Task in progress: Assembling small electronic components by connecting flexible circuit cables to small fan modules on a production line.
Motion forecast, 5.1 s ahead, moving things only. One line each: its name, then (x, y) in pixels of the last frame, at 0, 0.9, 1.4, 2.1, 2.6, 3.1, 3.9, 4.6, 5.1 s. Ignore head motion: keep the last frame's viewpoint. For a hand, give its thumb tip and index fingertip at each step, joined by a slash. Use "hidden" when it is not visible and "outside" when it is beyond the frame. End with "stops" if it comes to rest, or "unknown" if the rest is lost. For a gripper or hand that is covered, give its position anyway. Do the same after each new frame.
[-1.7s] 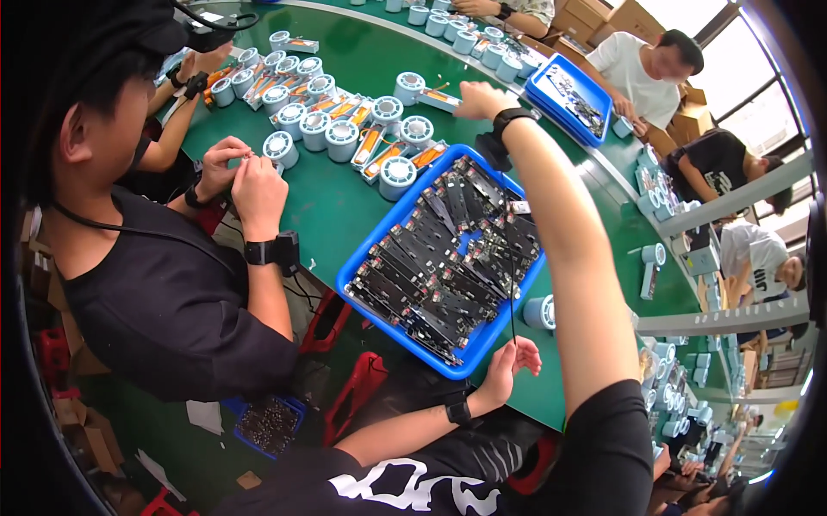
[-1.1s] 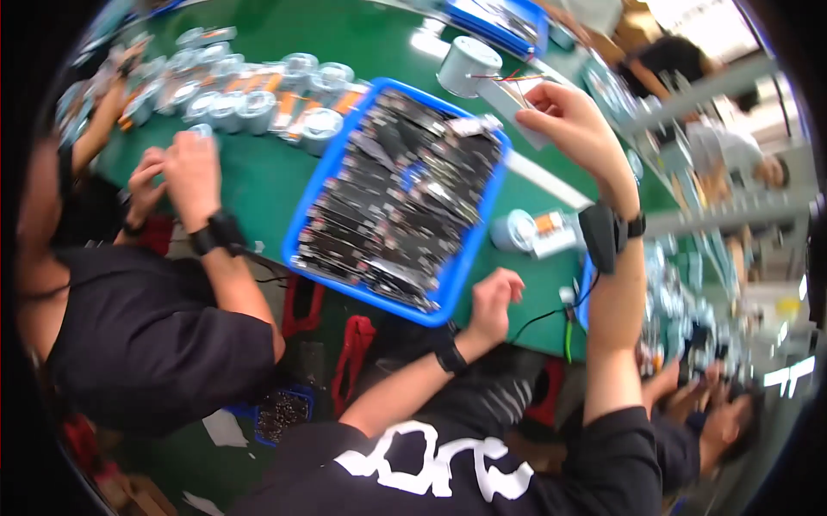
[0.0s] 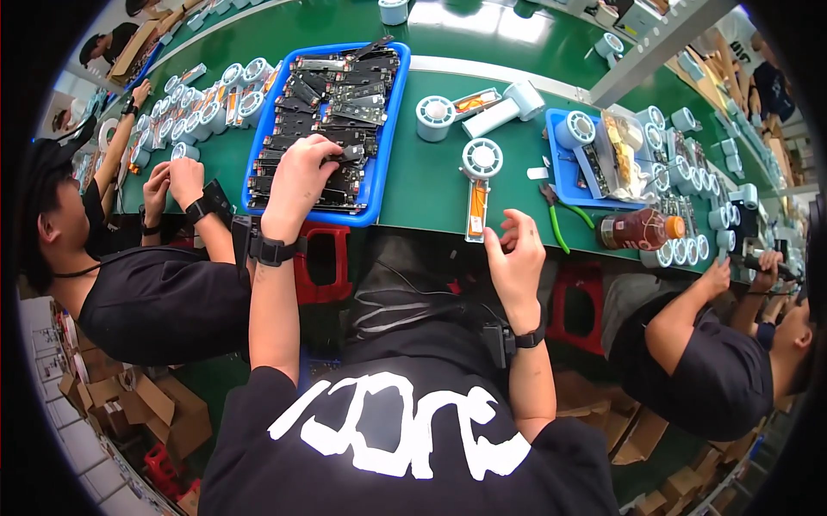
narrow black circuit board: (346, 154) (452, 260) (445, 236) (454, 222) (447, 221) (448, 225) (453, 225) (454, 215) (497, 183)
left hand: (334, 164)/(336, 148) (430, 251)/(439, 233) (443, 216)/(448, 195) (456, 202)/(462, 182) (450, 203)/(458, 183) (455, 210)/(466, 189) (458, 212)/(467, 192) (452, 204)/(452, 186) (467, 207)/(473, 187)
right hand: (490, 230)/(505, 217) (462, 264)/(477, 257) (492, 227)/(503, 217) (479, 187)/(480, 174) (468, 193)/(467, 185) (469, 200)/(468, 191) (473, 200)/(472, 193) (473, 229)/(480, 191) (502, 197)/(498, 159)

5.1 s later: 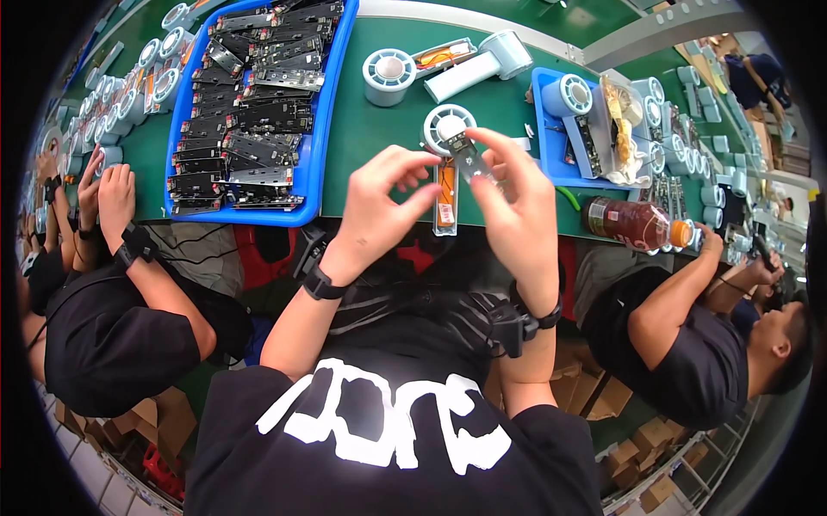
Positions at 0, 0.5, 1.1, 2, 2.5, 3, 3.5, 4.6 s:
narrow black circuit board: (470, 161) (497, 162) (485, 191) (478, 186) (475, 183) (475, 186) (467, 189) (482, 166)
left hand: (430, 186)/(437, 161) (427, 157)/(427, 142) (452, 164)/(458, 151) (459, 172)/(461, 168) (458, 173)/(461, 169) (458, 174)/(458, 172) (449, 181)/(450, 175) (438, 148)/(435, 144)
right hand: (477, 180)/(473, 131) (495, 165)/(498, 138) (486, 184)/(484, 152) (466, 193)/(476, 165) (464, 193)/(475, 166) (466, 196)/(473, 170) (462, 203)/(465, 176) (475, 172)/(483, 144)

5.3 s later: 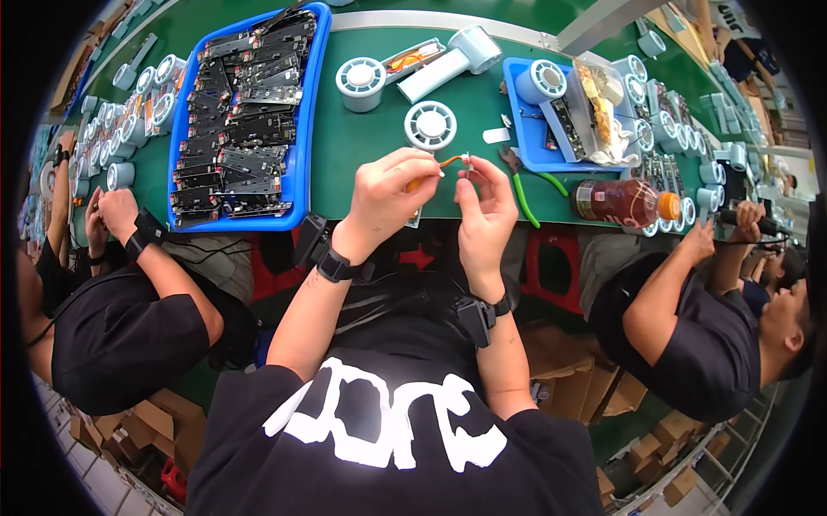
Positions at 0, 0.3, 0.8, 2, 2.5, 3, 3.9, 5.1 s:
narrow black circuit board: (468, 173) (467, 171) (471, 166) (461, 180) (461, 184) (459, 192) (461, 177) (444, 174)
left hand: (433, 171)/(436, 166) (431, 166)/(432, 160) (437, 167)/(436, 158) (443, 179)/(438, 172) (444, 184)/(450, 169) (445, 189)/(449, 180) (435, 163)/(435, 151) (421, 159)/(419, 152)
right hand: (459, 180)/(469, 156) (462, 178)/(470, 155) (459, 174)/(473, 153) (459, 192)/(462, 166) (464, 195)/(459, 171) (467, 204)/(458, 178) (449, 186)/(442, 157) (440, 183)/(448, 163)

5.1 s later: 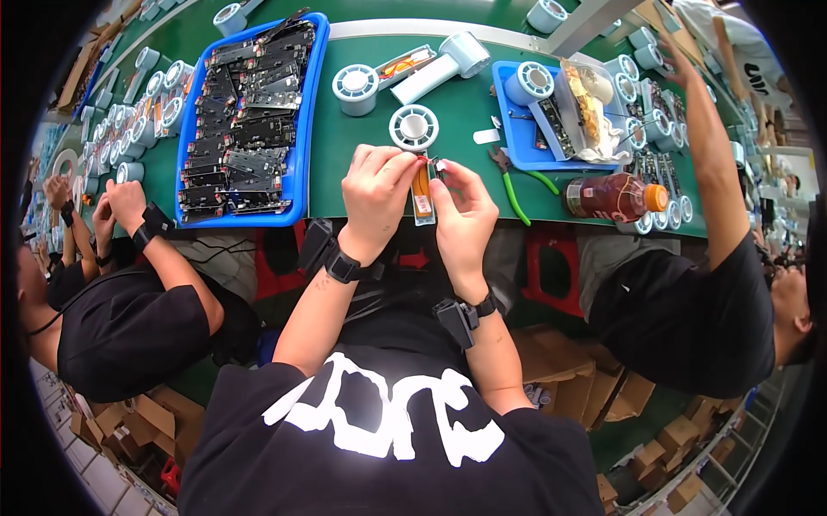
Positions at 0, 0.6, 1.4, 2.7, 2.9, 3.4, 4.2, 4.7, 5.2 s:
light blue handheld fan with open handle: (417, 151) (417, 151) (427, 150) outside outside outside outside stops
light blue handheld fan with open handle: (376, 80) (376, 80) (376, 80) (376, 80) (376, 80) (376, 80) (376, 80) (344, 56) (368, 162)
left hand: (414, 160)/(411, 154) (410, 179)/(415, 166) (398, 181)/(407, 164) (390, 171)/(394, 168) (397, 173)/(399, 168) (394, 163)/(395, 150) (338, 156)/(380, 140) (382, 162)/(387, 157) (255, 138)/(251, 121)
right hand: (432, 183)/(440, 164) (430, 175)/(438, 157) (430, 175)/(441, 160) outside outside outside (285, 8)/outside (368, 76)/(330, 44) (352, 137)/(388, 127)

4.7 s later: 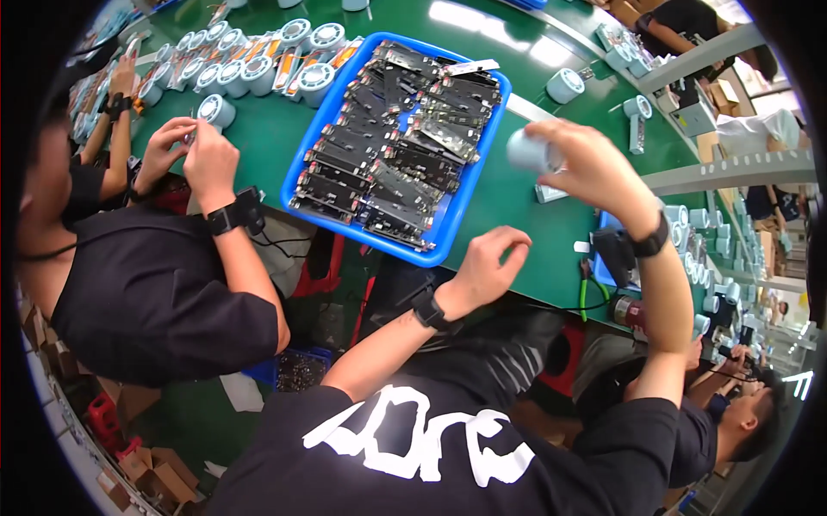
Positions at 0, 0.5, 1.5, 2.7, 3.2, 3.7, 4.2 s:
light blue handheld fan with open handle: (543, 152) (506, 237) (534, 228) stops
narrow black circuit board: hidden hidden (475, 283) (483, 238) (487, 219) (481, 229) (483, 245)
left hand: (520, 244)/(522, 240) (398, 158)/(402, 139) (460, 274)/(464, 253) (506, 236)/(503, 223) (508, 215)/(503, 209) (499, 231)/(502, 226) (500, 246)/(505, 236)
right hand: (545, 175)/(531, 131) (497, 209)/(522, 211) (486, 304)/(493, 287) (510, 214)/(508, 205) (510, 216)/(508, 204) (501, 236)/(500, 228) (526, 225)/(525, 219)

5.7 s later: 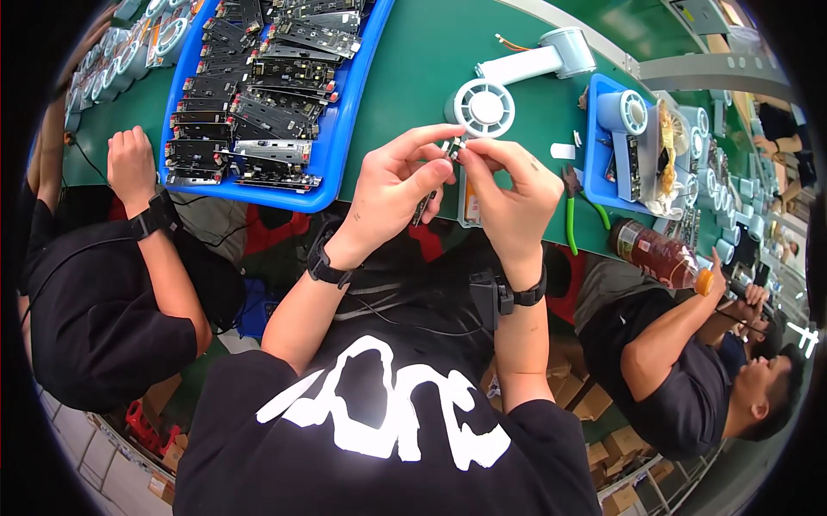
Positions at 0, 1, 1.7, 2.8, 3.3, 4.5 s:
narrow black circuit board: (435, 178) (434, 180) (444, 168) (507, 211) (533, 179) (517, 202)
left hand: (447, 162)/(458, 127) (447, 163)/(460, 134) (446, 162)/(466, 139) (469, 214)/(491, 190) (490, 168)/(509, 155) (496, 180)/(492, 177)
right hand: (467, 153)/(472, 142) (463, 151)/(471, 144) (469, 154)/(476, 144) (487, 201)/(511, 159) (522, 170)/(518, 135) (518, 181)/(511, 160)

